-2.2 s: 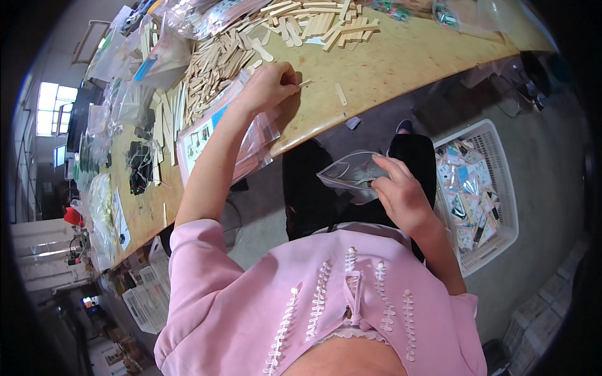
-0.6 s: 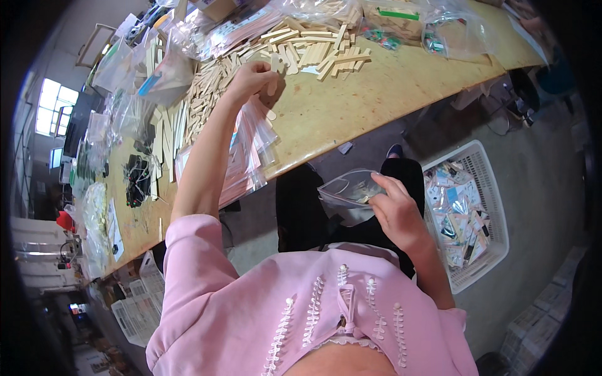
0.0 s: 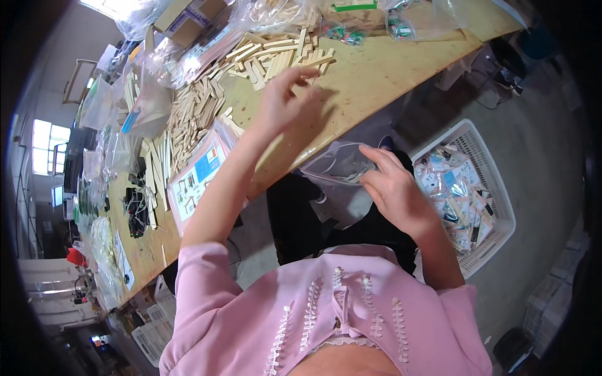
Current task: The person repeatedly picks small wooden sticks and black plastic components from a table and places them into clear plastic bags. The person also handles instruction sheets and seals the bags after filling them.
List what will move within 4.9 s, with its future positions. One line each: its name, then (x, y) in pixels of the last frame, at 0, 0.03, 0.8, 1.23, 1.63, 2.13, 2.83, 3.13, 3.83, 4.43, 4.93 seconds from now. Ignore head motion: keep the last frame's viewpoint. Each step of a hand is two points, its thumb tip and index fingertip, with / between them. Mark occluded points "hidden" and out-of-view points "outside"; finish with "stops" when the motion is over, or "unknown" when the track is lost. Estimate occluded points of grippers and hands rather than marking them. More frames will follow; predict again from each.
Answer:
clear zip bag with instruction sheet: (339, 166) (339, 166) (357, 158) (371, 161) (374, 160) (374, 159) (390, 147) (379, 156) (347, 171) (321, 210) (319, 210)
small packet of green and red parts: (352, 37) (352, 37) (352, 37) (352, 37) (352, 37) (352, 37) (352, 37) (348, 36) (362, 175) hidden hidden
short wooden blocks: hidden hidden hidden hidden hidden outside (400, 137) (396, 160) hidden hidden hidden
left hand: (316, 94)/(317, 81) (309, 78)/(309, 63) (299, 45)/(301, 39) (283, 15)/(277, 14) outside (338, 4)/(325, 3) (397, 124)/(400, 112) (350, 45)/(346, 31) (326, 174)/(320, 143) (279, 208)/(283, 210) (320, 204)/(315, 202)
right hand: (368, 184)/(367, 180) (369, 184)/(369, 180) (385, 174)/(386, 172) (394, 176)/(394, 171) (397, 176)/(397, 171) (399, 175)/(400, 171) (409, 163)/(408, 159) (405, 176)/(406, 173) (378, 194)/(373, 187) (362, 192)/(356, 184) (324, 201)/(322, 199)

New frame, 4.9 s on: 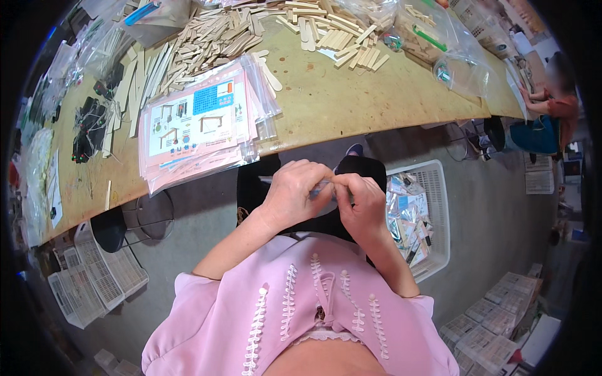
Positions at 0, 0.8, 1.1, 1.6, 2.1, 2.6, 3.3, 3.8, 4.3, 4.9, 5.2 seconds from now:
clear zip bag with instruction sheet: (325, 193) (434, 213) (399, 207) hidden hidden hidden hidden hidden hidden hidden hidden
clear zip bag with instruction sheet: (196, 118) (196, 118) (195, 117) (234, 151) (317, 182) (323, 183) (294, 199) (279, 171) (305, 191) (296, 185) (302, 184)
black battery holder with wires: hidden hidden hidden hidden hidden hidden hidden hidden (99, 116) (54, 93) hidden
flat wooden strip: hidden hidden hidden hidden hidden hidden (121, 108) (228, 173) hidden hidden hidden
left hand: (329, 188)/(327, 184) (260, 135)/(244, 129) (237, 133)/(227, 140) (270, 201)/(263, 202) (296, 193)/(294, 197) (299, 179)/(294, 178) (133, 122)/(129, 125) (205, 183)/(204, 175) (106, 125)/(101, 123) (48, 108)/(48, 103) (25, 123)/(28, 119)
right hand: (336, 185)/(335, 183) (459, 227)/(458, 226) (412, 201)/(408, 194) (283, 172)/(279, 181) (308, 189)/(307, 199) (319, 212)/(314, 181) (319, 198)/(315, 194) (303, 183)/(300, 179) (330, 202)/(328, 199) (320, 195)/(319, 191) (327, 195)/(326, 191)

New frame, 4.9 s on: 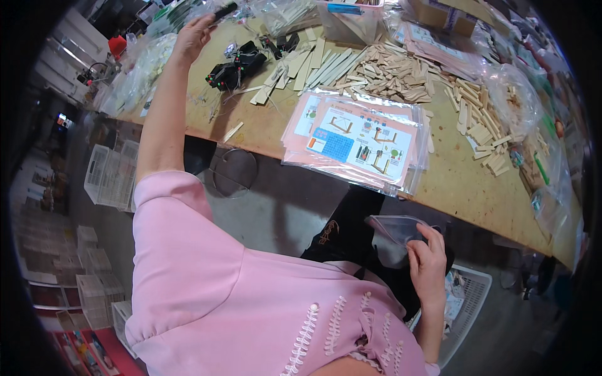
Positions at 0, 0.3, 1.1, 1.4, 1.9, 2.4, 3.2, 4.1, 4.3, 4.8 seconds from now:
clear zip bag with instruction sheet: (397, 230) (402, 232) (393, 210) (394, 209) (393, 210) (395, 220) (397, 213) (398, 223) (399, 224) (407, 218)
black battery holder with wires: (223, 12) (189, 1) (350, 76) (369, 151) (377, 177) (393, 224) hidden hidden hidden hidden
long wooden stick: hidden hidden hidden hidden hidden (339, 65) (402, 197) (398, 229) (400, 231) (409, 226)
small wooden sticks: hidden hidden hidden hidden hidden hidden hidden (356, 80) (357, 80) (415, 149)
left hand: (211, 19)/(212, 17) (180, 13)/(184, 13) (310, 90)/(345, 77) (331, 150)/(357, 125) (361, 168)/(367, 162) (331, 82)/(325, 80) (361, 177)/(369, 169) (355, 76)/(351, 72) (353, 79)/(351, 73) (411, 133)/(414, 131)
right hand: (412, 248)/(414, 245) (415, 251)/(417, 248) (402, 235)/(406, 232) (401, 232)/(404, 228) (402, 235)/(404, 230) (403, 244)/(406, 242) (410, 235)/(413, 232) (409, 245)/(412, 247) (410, 247)/(413, 248) (418, 242)/(421, 239)

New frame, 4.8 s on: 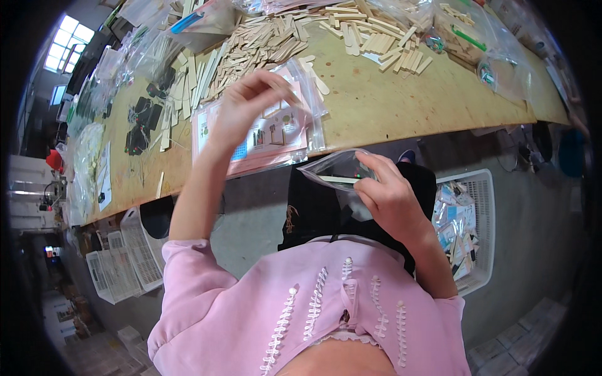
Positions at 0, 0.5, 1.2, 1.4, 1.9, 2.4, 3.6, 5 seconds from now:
clear zip bag with instruction sheet: (336, 171) (356, 177) (367, 187) (365, 189) (364, 190) (371, 168) (407, 155) (442, 156)
long wooden stick: (339, 180) (361, 190) (372, 197) (371, 198) (369, 199) (377, 179) hidden hidden
rounded wooden craft sticks: hidden (287, 48) (307, 52) (308, 50) (296, 53) (372, 106) hidden hidden
left hand: (283, 93)/(285, 89) (284, 49)/(279, 46) (300, 54)/(295, 54) (302, 52)/(299, 48) (297, 43)/(292, 45) (364, 107)/(370, 96) (410, 84)/(410, 73) (463, 21)/(467, 23)
right hand: (364, 188)/(363, 184) (377, 201)/(378, 196) (387, 206)/(388, 205) (385, 208)/(386, 205) (383, 208)/(385, 206) (392, 192)/(395, 188) (417, 184)/(420, 183) (448, 185)/(451, 183)

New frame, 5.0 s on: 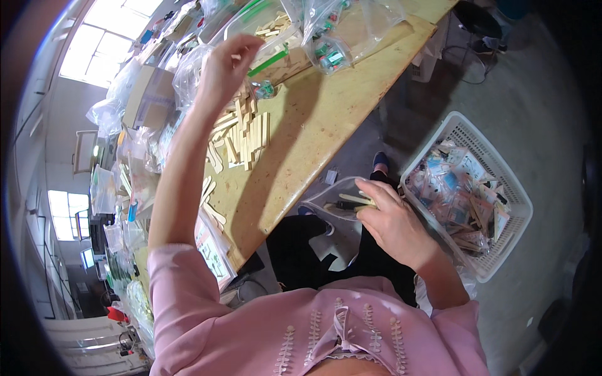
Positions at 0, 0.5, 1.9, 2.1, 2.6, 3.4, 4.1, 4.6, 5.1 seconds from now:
clear zip bag with instruction sheet: (337, 200) (345, 194) (331, 208) (319, 221) (284, 269) (286, 281) (440, 210) hidden hidden
clear zip bag with instruction sheet: (213, 250) (213, 250) (213, 250) (213, 250) (213, 250) (213, 250) (213, 250) (215, 260) (284, 258)
small packet of green and red parts: (264, 90) (264, 90) (278, 130) (293, 218) hidden hidden hidden hidden hidden
left hand: (254, 50)/(261, 43) (274, 44)/(276, 42) (261, 123)/(263, 114) (287, 212)/(288, 194) (257, 263)/(262, 263) (283, 274)/(277, 271) (260, 266)/(218, 251) (239, 273)/(229, 262) (290, 286)/(292, 275)
right hand: (363, 221)/(365, 216) (371, 216)/(372, 210) (356, 229)/(353, 223) (344, 236)/(340, 230) (311, 266)/(304, 262) (288, 267)/(284, 265) (477, 196)/(476, 191) (295, 257)/(297, 261) (299, 271)/(302, 276)

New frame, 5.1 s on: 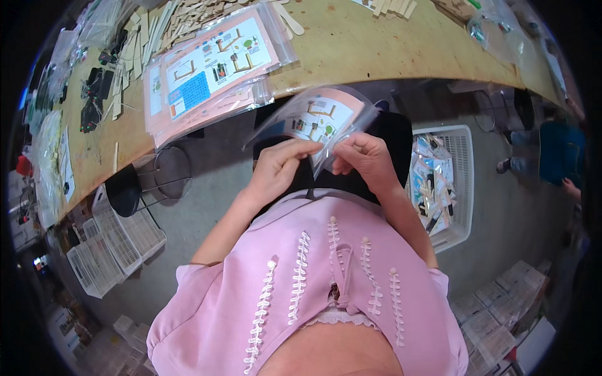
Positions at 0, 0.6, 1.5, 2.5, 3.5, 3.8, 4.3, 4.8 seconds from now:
clear zip bag with instruction sheet: (315, 122) (335, 129) (332, 139) (355, 121) (310, 139) (311, 130) (306, 133) (303, 140)
black battery holder with wires: hidden hidden hidden hidden hidden (115, 74) (69, 89) (57, 84)
black battery holder with wires: hidden hidden hidden hidden hidden hidden (107, 69) (154, 74)
left hand: (304, 159)/(318, 147) (310, 122)/(310, 123) (148, 58)/(139, 68) (128, 70)/(130, 71) (133, 74)/(131, 66) (119, 82)/(115, 83) (69, 92)/(72, 90) (57, 91)/(61, 86)
right hand: (335, 145)/(333, 153) (337, 160)/(339, 147) (368, 151)/(365, 145) (380, 139)/(380, 134) (350, 145)/(343, 141) (350, 138)/(346, 134) (349, 131)/(344, 128) (347, 142)/(342, 138)

